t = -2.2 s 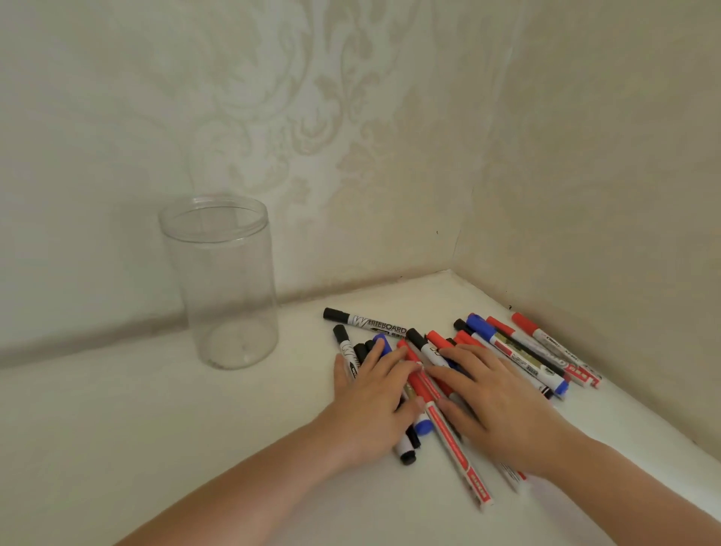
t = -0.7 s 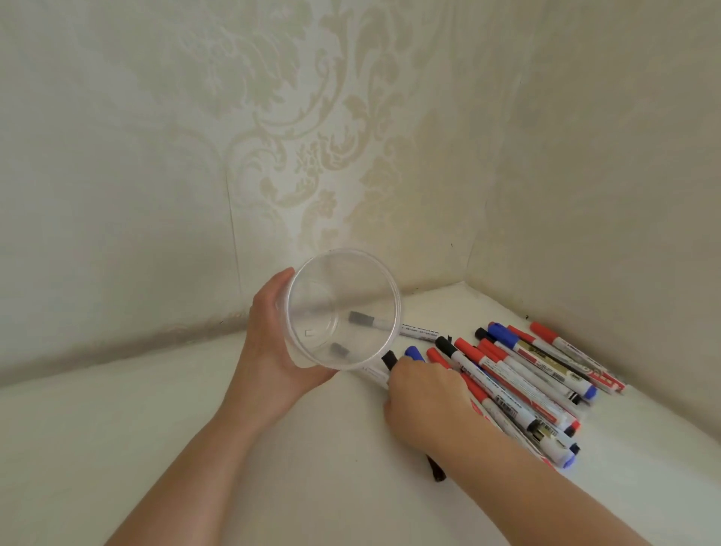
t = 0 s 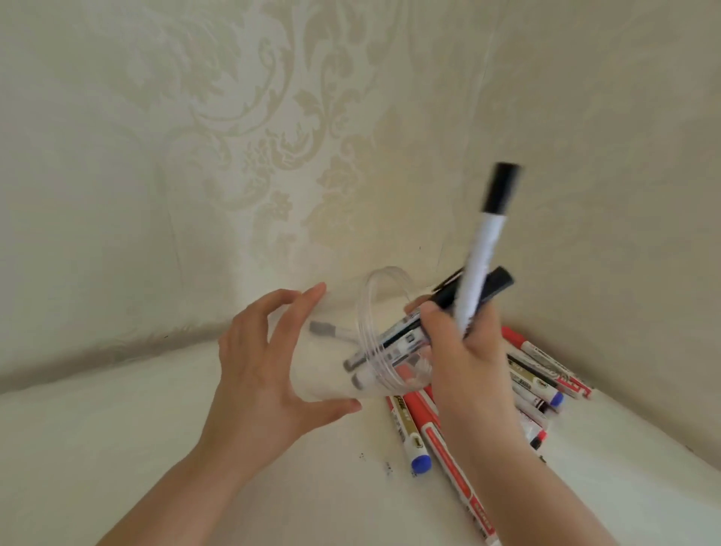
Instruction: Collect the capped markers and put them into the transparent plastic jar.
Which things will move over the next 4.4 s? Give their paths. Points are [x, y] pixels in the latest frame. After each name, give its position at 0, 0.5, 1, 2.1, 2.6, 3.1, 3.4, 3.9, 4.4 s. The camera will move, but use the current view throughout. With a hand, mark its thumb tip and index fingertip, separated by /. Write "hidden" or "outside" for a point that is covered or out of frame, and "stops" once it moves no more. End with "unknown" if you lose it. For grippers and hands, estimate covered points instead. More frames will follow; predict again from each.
transparent plastic jar: [344, 335] [341, 351] [330, 338] [336, 338] [333, 335] [305, 305] [297, 307] [323, 330] [355, 338]
bunch of three black-capped markers: [439, 306] [440, 333] [349, 373] [340, 370] [329, 370] [313, 348] [300, 349] [316, 369] [356, 381]
blue-capped marker with gold label: [406, 428] [406, 428] [406, 428] [417, 301] [476, 310] [324, 324] [309, 322] [322, 345] [383, 359]
red-capped white marker: [451, 464] [451, 464] [451, 464] [356, 344] [320, 361] [291, 337] [273, 332] [295, 353] [348, 366]
black-capped whiteboard marker: [349, 334] [349, 334] [349, 334] [349, 334] [349, 334] [349, 334] [380, 322] [472, 286] [351, 351]
left hand: [364, 414]/[326, 286] [363, 415]/[337, 297] [351, 396]/[315, 291] [343, 389]/[307, 287] [342, 386]/[302, 285] [330, 371]/[261, 272] [320, 371]/[251, 271] [335, 385]/[285, 279] [367, 411]/[317, 290]
right hand: [423, 298]/[427, 299] [445, 280]/[432, 298] [429, 303]/[408, 289] [400, 318]/[408, 297] [488, 289]/[525, 270] [387, 322]/[378, 314] [369, 346]/[360, 343] [476, 309]/[572, 193] [444, 352]/[418, 341]

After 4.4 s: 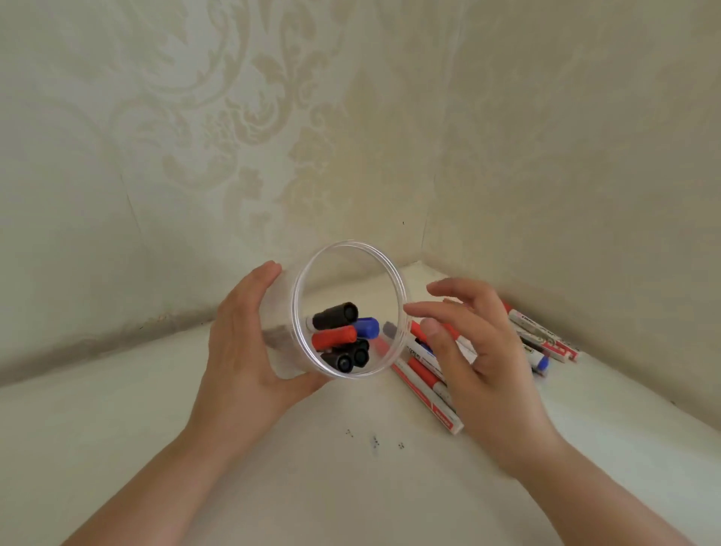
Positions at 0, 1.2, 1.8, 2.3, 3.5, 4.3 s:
transparent plastic jar: [331, 313] [320, 301] [307, 301] [310, 303] [350, 339] [380, 309]
bunch of three black-capped markers: [332, 356] [328, 348] [313, 349] [320, 348] [355, 384] [386, 360]
blue-capped marker with gold label: [355, 330] [344, 319] hidden hidden hidden hidden
red-capped white marker: [315, 339] [296, 333] hidden hidden hidden hidden
bunch of blue, red and black markers: [428, 381] [522, 120] [331, 285] [315, 303] [352, 350] [392, 329]
bunch of two black markers and one red marker: hidden [452, 371] hidden hidden [448, 359] [605, 201]
left hand: [348, 386]/[288, 265] [343, 382]/[270, 264] [337, 375]/[262, 261] [343, 370]/[267, 267] [350, 390]/[308, 280] [399, 392]/[334, 270]
right hand: [424, 321]/[396, 312] [444, 145]/[461, 122] [357, 170]/[380, 140] [316, 268]/[363, 259] [443, 376]/[460, 341] [541, 213]/[552, 209]

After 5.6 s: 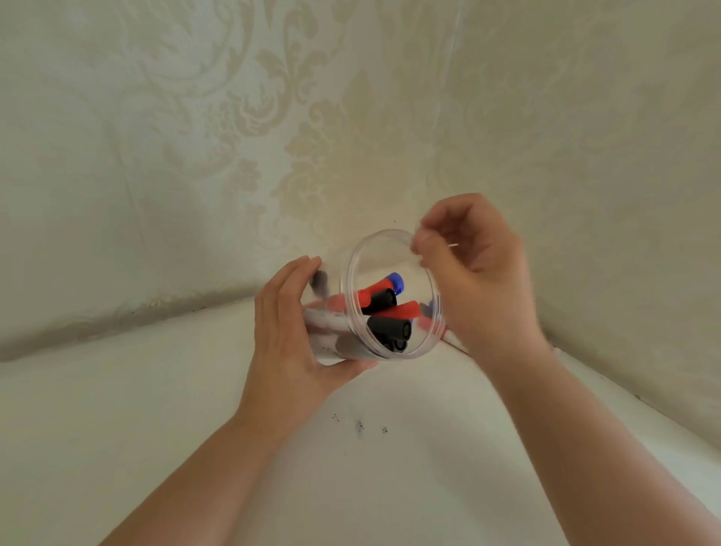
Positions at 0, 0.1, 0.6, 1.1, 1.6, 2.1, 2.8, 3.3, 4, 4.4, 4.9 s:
transparent plastic jar: [367, 298] [375, 306] [386, 316] [381, 310] [373, 296] [376, 302] [369, 300] [369, 298] [359, 296] [349, 291] [357, 307]
bunch of blue, red and black markers: [372, 302] [379, 310] [395, 319] [389, 313] hidden hidden hidden hidden hidden hidden hidden
bunch of two black markers and one red marker: [355, 321] [361, 328] [367, 332] [360, 326] [357, 317] [360, 323] hidden hidden hidden hidden hidden
pair of black-capped and red-capped markers: [480, 346] [480, 346] [445, 332] [455, 329] [490, 205] [426, 263] [353, 322] [351, 321] hidden hidden hidden
pair of blue-capped and red-capped markers: [490, 331] [490, 331] [490, 331] [490, 331] hidden hidden hidden [465, 323] [428, 229] [381, 247] [360, 305]
left hand: [381, 358]/[321, 259] [386, 366]/[329, 262] [383, 363]/[348, 265] [383, 367]/[346, 263] [387, 368]/[330, 255] [388, 363]/[329, 258] [382, 361]/[322, 256] [381, 359]/[321, 259] [381, 353]/[313, 254] [372, 353]/[309, 253] [384, 360]/[321, 255]
right hand: [425, 232]/[424, 224] [471, 244]/[465, 238] [453, 338]/[458, 317] [454, 329]/[456, 323] [426, 176]/[413, 236] [434, 160]/[444, 204] [437, 242]/[402, 265] [465, 330]/[465, 309] [375, 216]/[378, 237] [324, 241]/[364, 246] [366, 236]/[365, 257]

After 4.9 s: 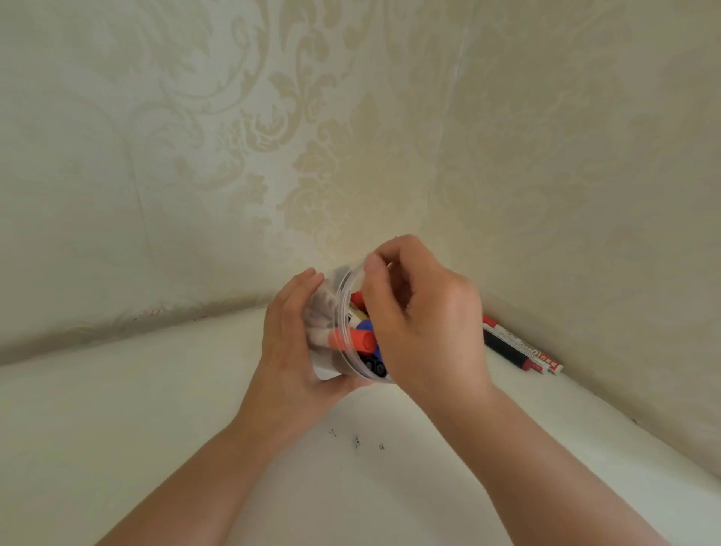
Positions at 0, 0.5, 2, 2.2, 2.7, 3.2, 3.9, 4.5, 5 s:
transparent plastic jar: [358, 322] [359, 305] [352, 299] [351, 300] [356, 300] [362, 319] [351, 301] [362, 315] [364, 306]
pair of blue-capped and red-capped markers: [363, 321] [345, 306] [338, 298] [335, 300] [327, 302] [322, 297] [315, 291] stops
bunch of red-capped markers, one black-barreled: [518, 347] [518, 347] [429, 240] [429, 242] [439, 253] [401, 296] [405, 237] [345, 310] [338, 289]
left hand: [383, 376]/[325, 269] [374, 373]/[313, 268] [374, 369]/[309, 263] [375, 372]/[310, 266] [373, 369]/[307, 263] [381, 378]/[323, 273] [371, 369]/[307, 264] [379, 373]/[317, 270] [373, 373]/[318, 279]
right hand: [371, 254]/[368, 273] [474, 294]/[472, 293] [402, 170]/[462, 158] [425, 169]/[421, 188] [427, 194]/[412, 209] [346, 276]/[337, 303] [366, 246]/[447, 134] [325, 322]/[317, 316] [461, 249]/[423, 238]

